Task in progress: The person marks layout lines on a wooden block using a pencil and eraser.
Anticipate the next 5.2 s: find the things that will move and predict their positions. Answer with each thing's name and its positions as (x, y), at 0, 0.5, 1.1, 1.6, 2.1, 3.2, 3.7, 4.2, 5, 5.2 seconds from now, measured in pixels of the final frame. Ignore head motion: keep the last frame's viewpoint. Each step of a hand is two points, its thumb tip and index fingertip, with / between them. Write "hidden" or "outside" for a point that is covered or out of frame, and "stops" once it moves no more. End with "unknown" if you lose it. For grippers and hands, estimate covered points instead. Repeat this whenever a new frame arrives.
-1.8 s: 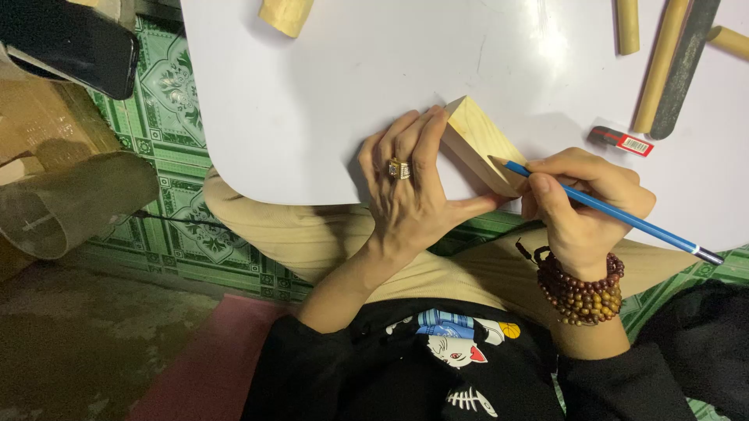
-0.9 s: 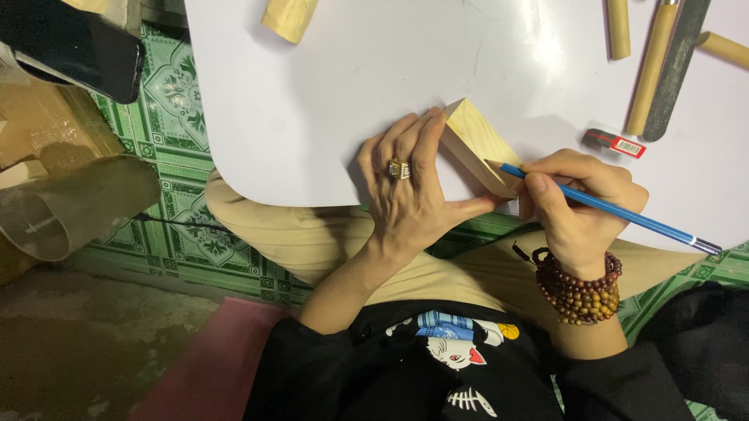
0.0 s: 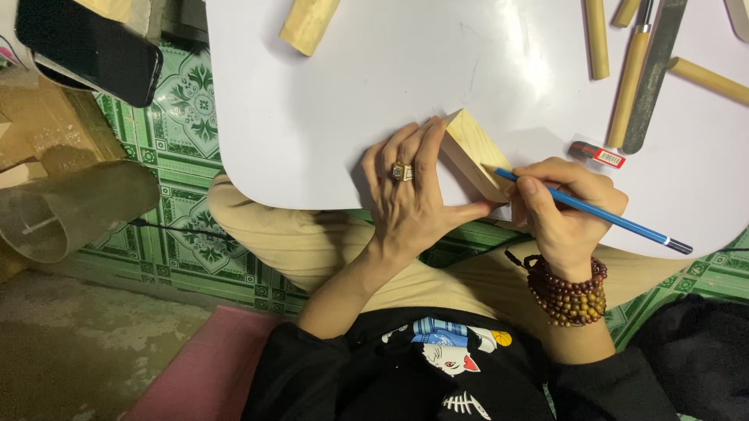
rectangular wooden block: (476, 156) (478, 155) (475, 171) (476, 172) (476, 172) (459, 171) (443, 168) (453, 175) stops
blue pencil: (586, 207) (590, 206) (584, 205) (585, 206) (586, 205) (613, 212) (578, 228) (569, 206) (565, 200) (566, 199)
left hand: (503, 196)/(437, 125) (504, 196)/(440, 123) (457, 221)/(457, 125) (458, 220)/(458, 124) (459, 220)/(458, 124) (477, 220)/(452, 124) (430, 218)/(441, 121) (440, 226)/(450, 125) stops
right hand: (523, 175)/(520, 176) (531, 170)/(526, 170) (518, 170)/(509, 172) (516, 173)/(507, 183) (514, 174)/(507, 187) (551, 183)/(547, 180) (511, 205)/(505, 198) (511, 183)/(507, 185) (513, 182)/(507, 179) (516, 180)/(509, 175)

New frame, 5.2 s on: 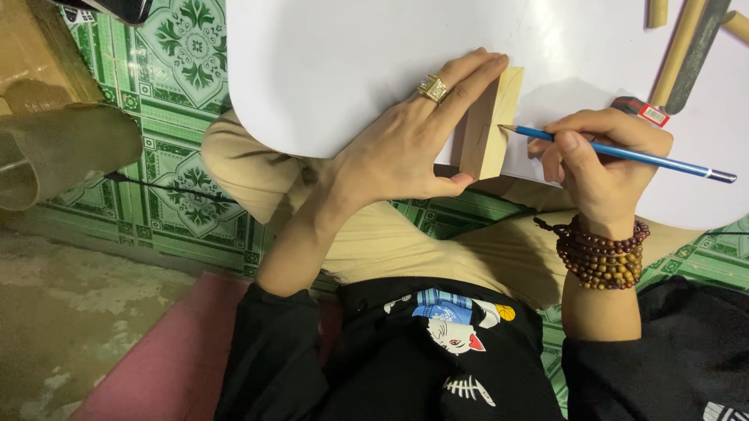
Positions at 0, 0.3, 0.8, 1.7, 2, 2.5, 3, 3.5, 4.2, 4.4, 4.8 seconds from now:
rectangular wooden block: (493, 123) (493, 124) (500, 119) (523, 116) (529, 117) (527, 118) (523, 117) (513, 118) (492, 120) stops
left hand: (470, 187)/(499, 61) (469, 184)/(499, 62) (456, 175)/(508, 56) (451, 168)/(515, 60) (451, 165)/(514, 60) (452, 167)/(515, 61) (450, 167)/(513, 59) (451, 170)/(512, 56) (452, 174)/(505, 58) stops
right hand: (566, 129)/(551, 128) (571, 130)/(555, 125) (555, 132)/(548, 130) (564, 114)/(548, 113) (568, 114)/(548, 114) (562, 118)/(546, 116) (550, 133)/(539, 131) (550, 129)/(536, 134) (557, 132)/(541, 132) (559, 131)/(543, 129) (552, 133)/(536, 137)

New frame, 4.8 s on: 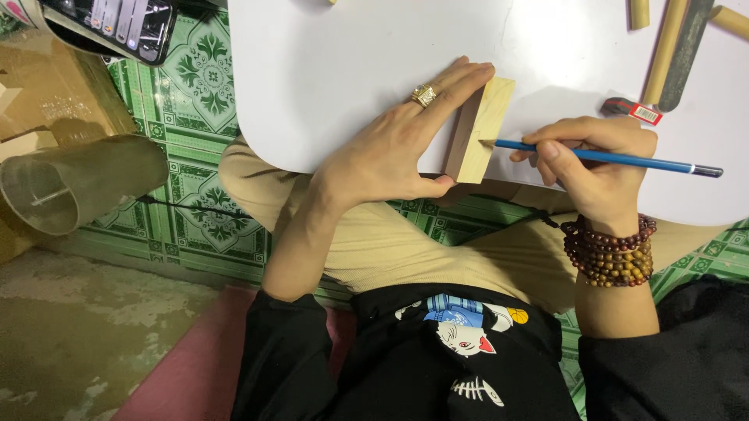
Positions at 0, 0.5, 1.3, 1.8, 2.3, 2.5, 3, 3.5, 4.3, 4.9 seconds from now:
rectangular wooden block: (480, 130) (481, 130) (478, 132) (479, 131) (484, 134) (490, 137) (493, 119) stops
blue pencil: (600, 157) (603, 157) (625, 173) (613, 171) (602, 168) (591, 186) (554, 154) (535, 150) (576, 157) (553, 139)
black smartphone: (114, 21) (114, 21) (114, 21) (114, 21) (114, 21) (114, 21) (114, 21) (114, 21) outside (168, 191)
left hand: (451, 183)/(489, 70) (452, 182)/(489, 71) (473, 185)/(483, 75) (454, 191)/(478, 74) (466, 190)/(481, 75) (481, 195)/(481, 75) (196, 135)/(211, 107) outside/(38, 7) outside (182, 169)/(136, 163)
right hand: (541, 137)/(528, 141) (540, 140)/(529, 142) (565, 150)/(551, 154) (546, 157)/(537, 154) (565, 144)/(539, 137) (571, 152)/(540, 127) (514, 122)/(518, 98) (472, 155)/(528, 87) (523, 164)/(574, 88) (481, 189)/(525, 80)

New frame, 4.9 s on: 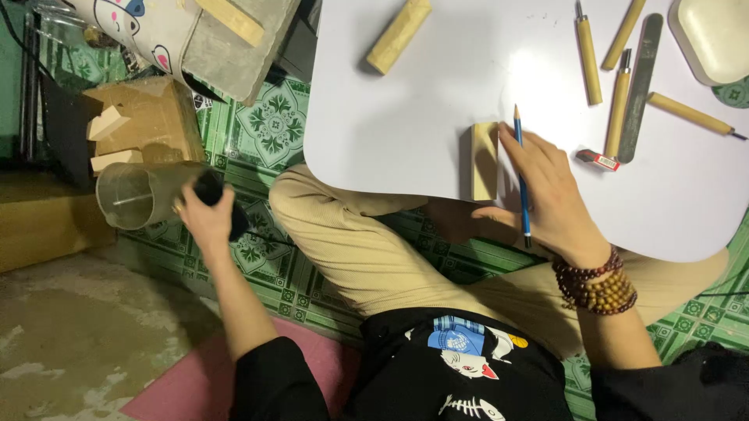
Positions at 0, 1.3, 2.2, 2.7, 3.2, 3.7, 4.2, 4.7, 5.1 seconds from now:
rectangular wooden block: (485, 161) (505, 180) (500, 178) (497, 172) (489, 168) (496, 171) (496, 171) (494, 162) (497, 162)
blue pencil: (522, 175) (554, 172) (578, 191) (566, 191) (604, 214) (593, 212) stops
black smartphone: (220, 203) (299, 231) stops
left hand: (234, 190)/(199, 180) (365, 238)/(353, 198) (494, 221)/(509, 135) (489, 223)/(505, 129) (484, 213)/(500, 127) (488, 220)/(503, 121) (490, 221)/(501, 125) (497, 207)/(490, 122) (505, 206)/(491, 121)
right hand: (471, 214)/(499, 132) (499, 227)/(530, 146) (571, 193)/(547, 153) (552, 178)/(556, 144) (561, 191)/(551, 191) (541, 195)/(535, 195) (544, 194)/(538, 198) (552, 192)/(547, 194) (552, 190)/(545, 193)

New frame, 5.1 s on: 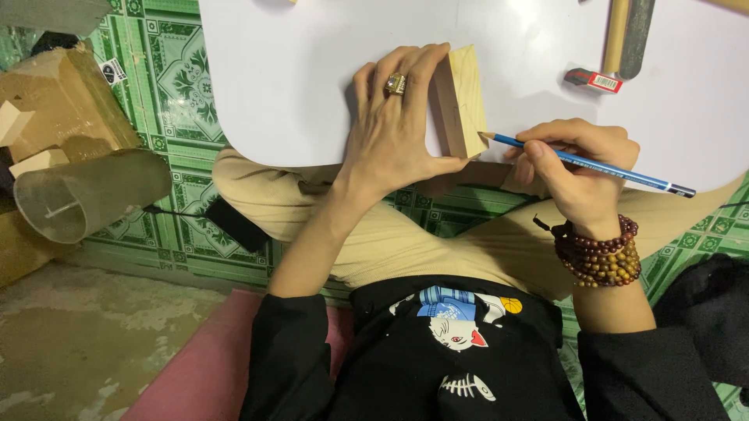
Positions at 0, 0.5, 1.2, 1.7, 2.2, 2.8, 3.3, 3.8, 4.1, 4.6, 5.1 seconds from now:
rectangular wooden block: (460, 103) (460, 103) (460, 102) (462, 102) (465, 101) (463, 100) (462, 100) (449, 89) stops
blue pencil: (586, 163) (589, 164) (585, 168) (588, 165) (596, 164) (594, 166) (594, 165) (614, 152) (602, 157) (588, 169) (577, 172)
left hand: (476, 158)/(440, 51) (476, 158)/(440, 51) (479, 158)/(441, 52) (478, 157)/(441, 51) (475, 159)/(444, 49) (475, 159)/(441, 49) (473, 158)/(442, 49) (482, 132)/(424, 31) (482, 133)/(419, 31) (468, 144)/(418, 40) (469, 150)/(421, 35)
right hand: (527, 136)/(520, 139) (531, 137)/(524, 138) (523, 145)/(517, 148) (527, 140)/(521, 143) (537, 141)/(531, 146) (531, 146)/(525, 153) (530, 144)/(523, 149) (570, 121)/(552, 122) (565, 123)/(545, 115) (534, 141)/(526, 143) (518, 151)/(513, 150)

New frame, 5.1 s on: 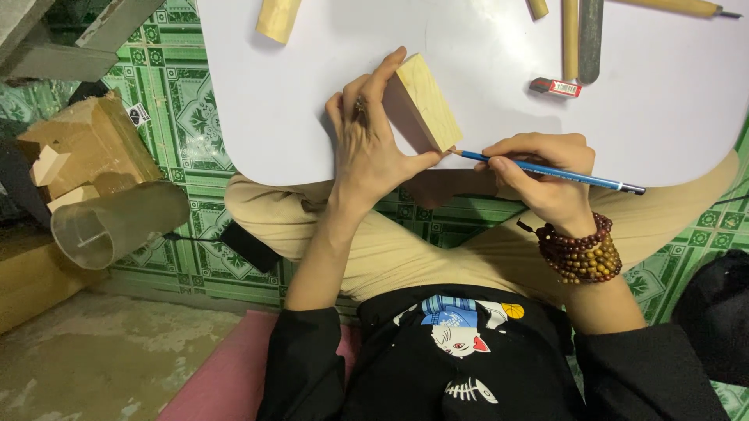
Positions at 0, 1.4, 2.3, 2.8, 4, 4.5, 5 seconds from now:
rectangular wooden block: (425, 105) (428, 106) (436, 120) (439, 120) (426, 125) stops
blue pencil: (548, 171) (565, 124) (496, 141) (497, 132) (532, 131) (537, 132) (538, 133)
black eraser in a printed sleeve: (556, 88) (552, 93) (458, 106) (461, 103) (506, 96) stops
left hand: (452, 159)/(392, 61) (457, 154)/(398, 55) (449, 171)/(421, 70) (449, 173)/(422, 71) (420, 176)/(421, 70) (412, 179)/(422, 70) (409, 181)/(425, 70)
right hand: (492, 156)/(488, 155) (565, 98)/(561, 81) (470, 116)/(460, 103) (468, 111)/(463, 103) (466, 117)/(466, 118) stops

